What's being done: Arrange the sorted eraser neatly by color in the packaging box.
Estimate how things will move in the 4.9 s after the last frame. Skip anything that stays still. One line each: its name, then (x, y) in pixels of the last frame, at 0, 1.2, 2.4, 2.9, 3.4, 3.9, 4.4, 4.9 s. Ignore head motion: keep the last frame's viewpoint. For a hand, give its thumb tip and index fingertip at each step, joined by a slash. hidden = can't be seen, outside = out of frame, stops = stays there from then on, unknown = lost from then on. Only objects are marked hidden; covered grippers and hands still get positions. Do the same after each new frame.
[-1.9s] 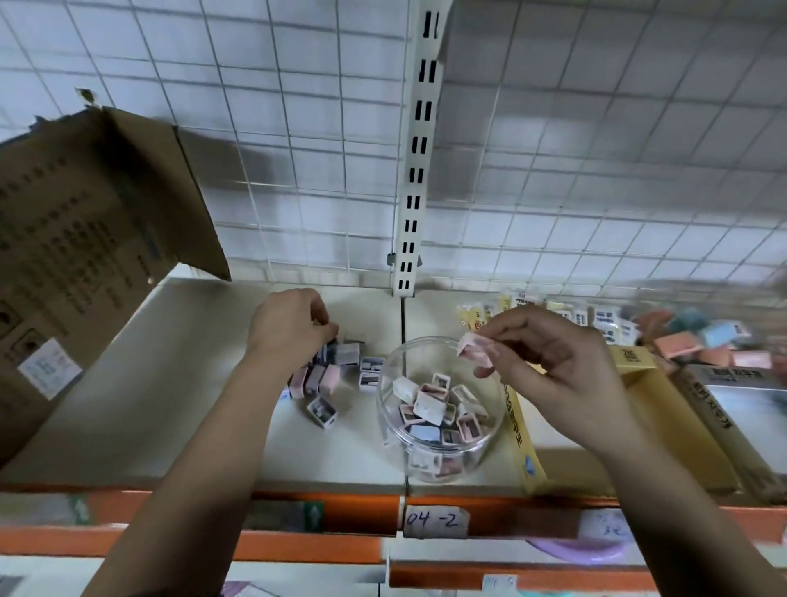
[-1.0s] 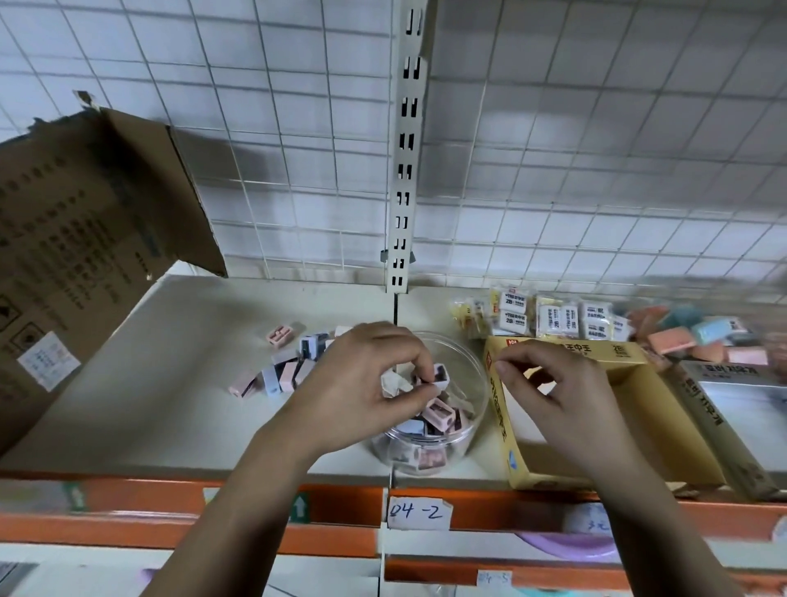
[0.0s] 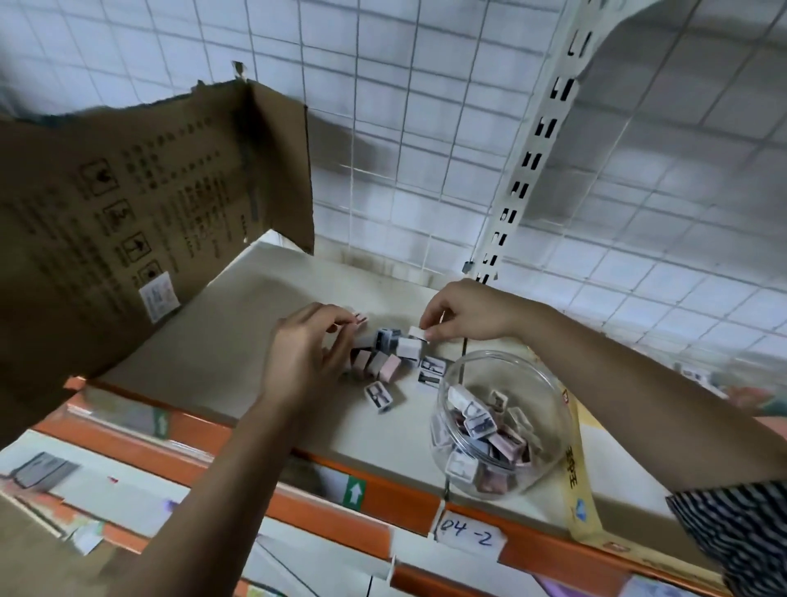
white pencil sharpener: (418, 334) (524, 307) (543, 390) (512, 413) stops
blue pencil sharpener: (387, 340) (387, 340) (387, 340) (387, 340) (387, 340) (390, 326) (431, 305) (523, 344)
pink pencil sharpener: (357, 320) (357, 320) (357, 320) (357, 320) (357, 320) (357, 320) (354, 319) (400, 311)
left hand: (351, 322)/(354, 325) (388, 335)/(393, 320) (400, 331)/(404, 330) (379, 323)/(387, 321) (336, 339)/(340, 338) (329, 322)/(334, 317) (362, 318)/(354, 317) (410, 326)/(422, 309)
right hand: (424, 333)/(419, 327) (523, 318)/(517, 301) (549, 399)/(565, 398) (503, 335)/(501, 329) (411, 327)/(396, 329) (388, 331)/(394, 323) (440, 319)/(428, 305) (521, 355)/(532, 347)

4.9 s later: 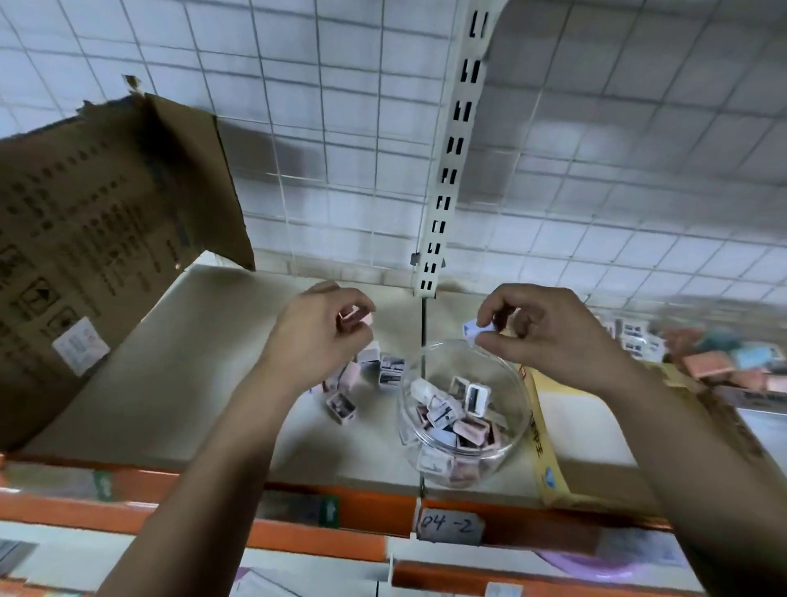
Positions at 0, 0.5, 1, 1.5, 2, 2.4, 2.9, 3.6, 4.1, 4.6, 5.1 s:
blue pencil sharpener: (477, 330) (495, 423) stops
pink pencil sharpener: (354, 316) (423, 332) (467, 379) (447, 380) stops
white pencil sharpener: (368, 353) (368, 353) (368, 353) (368, 353) (368, 353) (369, 353) (414, 291) (472, 390) (462, 410) stops
white pencil sharpener: hidden hidden hidden hidden hidden hidden hidden (393, 314) (456, 386) (477, 396) (477, 396)
left hand: (365, 330)/(375, 311) (444, 339)/(423, 329) (484, 386)/(456, 387) (324, 339)/(331, 341) (315, 345)/(319, 349) (318, 351)/(324, 353) (371, 357)/(365, 345) (410, 335)/(401, 305) (474, 399)/(472, 378) (349, 341)/(352, 341) (330, 359)/(331, 362)
right hand: (476, 341)/(485, 333) (508, 379)/(504, 371) (536, 393)/(530, 384) (502, 337)/(495, 331) (380, 340)/(369, 333) (362, 353)/(366, 345) (405, 304)/(395, 289) (482, 385)/(484, 369) (541, 379)/(537, 374) (500, 323)/(493, 315) (401, 347)/(386, 358)

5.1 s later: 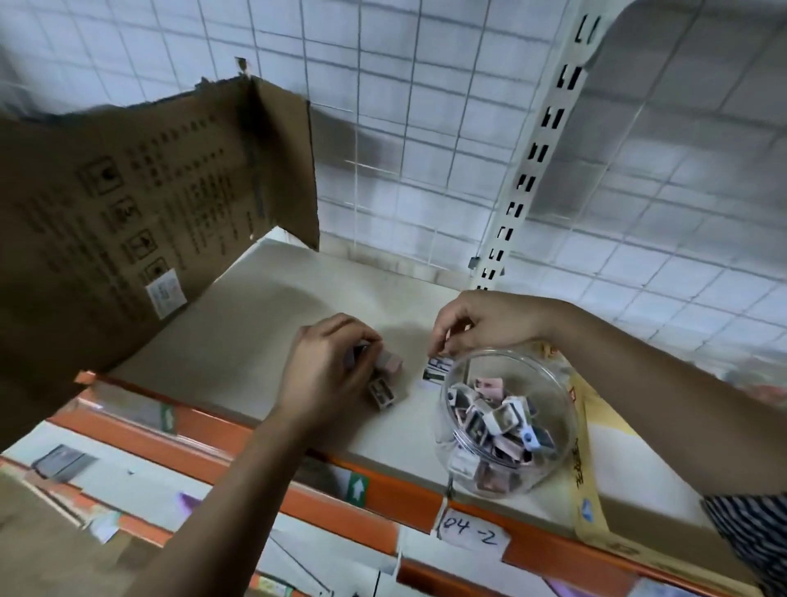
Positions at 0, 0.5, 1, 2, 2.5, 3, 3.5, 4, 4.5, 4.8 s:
white pencil sharpener: (439, 363) (382, 333) (380, 334) (518, 322) hidden hidden hidden hidden hidden hidden
white pencil sharpener: (434, 375) (434, 375) (434, 375) (430, 357) (501, 360) (497, 393) stops
pink pencil sharpener: (389, 362) (389, 362) (389, 362) (389, 362) (389, 362) (389, 362) (389, 362) (399, 359) (470, 302) (535, 316)
white pencil sharpener: (381, 393) (381, 393) (381, 393) (381, 393) (381, 393) (381, 393) (381, 393) (381, 393) (387, 392) (389, 360)
left hand: (376, 345)/(376, 348) (374, 339)/(375, 344) (365, 330)/(369, 334) (435, 364)/(425, 359) (506, 367)/(490, 355) (474, 326)/(469, 329) (346, 342)/(350, 346) (359, 349)/(359, 352) (388, 405)/(383, 397) (419, 362)/(410, 362)
right hand: (445, 345)/(429, 353) (440, 344)/(415, 339) (403, 337)/(370, 327) (513, 339)/(536, 337) (596, 387)/(595, 393) (584, 386)/(585, 390) (433, 336)/(425, 326) (400, 364)/(404, 351) (468, 321)/(483, 308) (529, 330)/(544, 324)

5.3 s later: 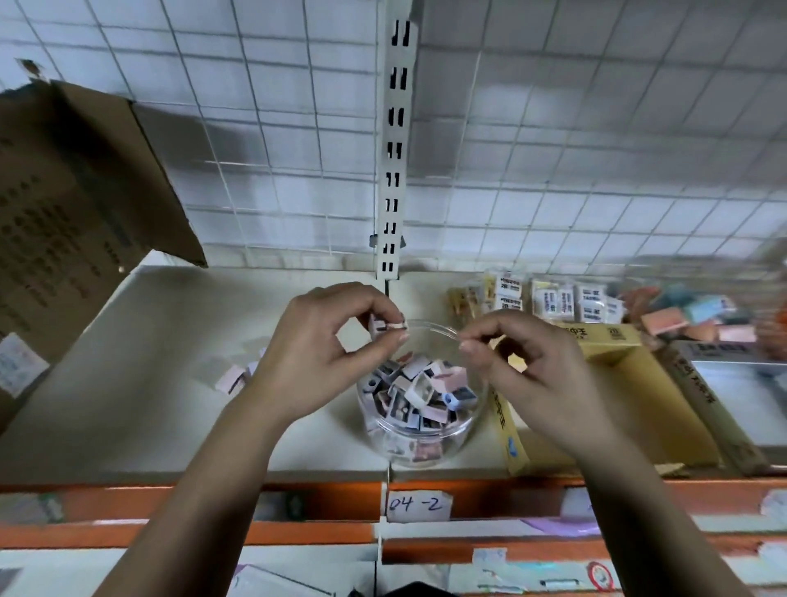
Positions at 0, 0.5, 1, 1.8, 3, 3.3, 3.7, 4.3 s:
white pencil sharpener: (387, 326) (430, 388) hidden hidden hidden hidden hidden hidden
pink pencil sharpener: (281, 369) (281, 369) (281, 369) (282, 367) (446, 359) (460, 378) stops
pink pencil sharpener: (230, 379) (230, 379) (230, 379) (230, 379) (343, 342) (405, 352) (437, 393) (421, 415)
left hand: (405, 331)/(396, 326) (457, 361)/(441, 361) (226, 336)/(233, 337) (193, 369)/(200, 367) (347, 357)/(332, 360) (403, 367)/(393, 367) (444, 368)/(431, 367) (197, 373)/(205, 367)
right hand: (466, 340)/(462, 345) (530, 347)/(524, 351) (407, 310)/(400, 300) (276, 386)/(270, 360) (439, 375)/(447, 364) (478, 382)/(478, 379) (528, 384)/(523, 384) (252, 384)/(250, 374)

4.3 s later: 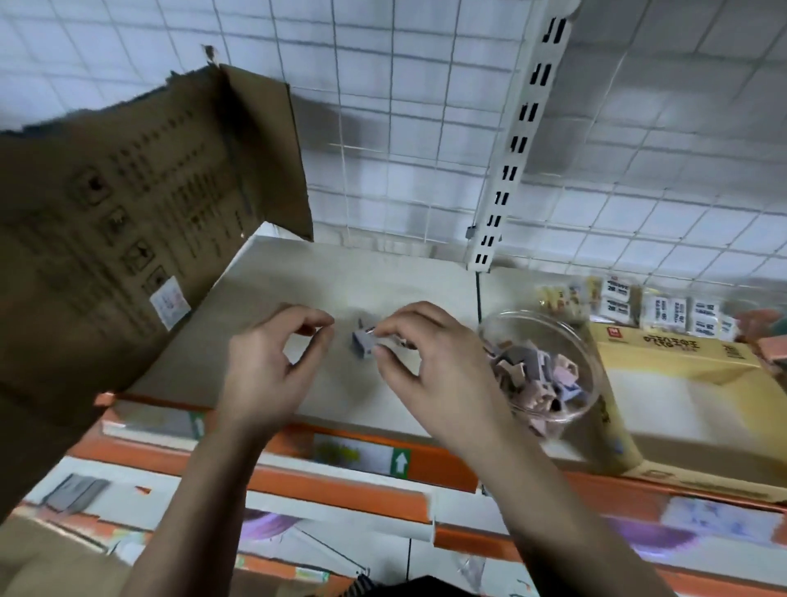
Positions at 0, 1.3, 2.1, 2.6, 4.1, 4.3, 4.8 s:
blue pencil sharpener: (363, 343) (373, 346) (563, 401) hidden hidden hidden hidden
white pencil sharpener: (368, 325) (370, 325) (517, 327) hidden hidden hidden hidden
white pencil sharpener: (407, 336) (407, 336) (407, 336) (407, 336) (374, 321) (418, 314) hidden
left hand: (326, 329)/(332, 326) (371, 327)/(358, 327) (514, 333)/(504, 327) (439, 307)/(432, 316) (313, 327)/(317, 327) (363, 323)/(368, 325) (428, 342)/(431, 344)
right hand: (379, 345)/(375, 336) (370, 353)/(386, 361) (598, 357)/(601, 354) (589, 334)/(588, 330) (355, 328)/(373, 332) (398, 317)/(418, 328) (560, 348)/(563, 359)

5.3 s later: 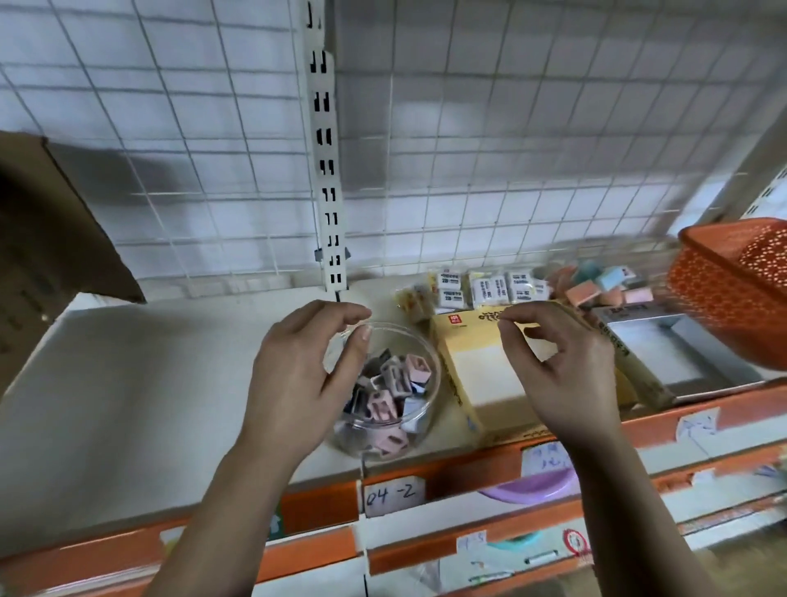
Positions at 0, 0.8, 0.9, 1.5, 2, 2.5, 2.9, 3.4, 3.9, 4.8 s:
wrapped 2B eraser: hidden (499, 285) (495, 285) (498, 287) (553, 298) (508, 341) (475, 365) (468, 365) stops
wrapped 2B eraser: (449, 292) (449, 292) (449, 292) (449, 289) (455, 281) (458, 301) (443, 299) (465, 298) (555, 327) (556, 357)
left hand: (362, 325)/(368, 312) (516, 291)/(493, 281) (499, 291)/(483, 277) (460, 282)/(447, 260) (454, 289)/(454, 274) (467, 303)/(464, 292) (451, 302)/(444, 282) (473, 304)/(465, 277) (565, 327)/(553, 304) (555, 365)/(544, 345)
right hand: (511, 325)/(503, 320) (503, 293)/(486, 271) (499, 292)/(481, 270) (499, 297)/(503, 274) (557, 313)/(549, 270) (509, 344)/(525, 318) (481, 380)/(486, 354) (477, 367)/(458, 352) (589, 337)/(583, 327) (593, 343)/(593, 341)

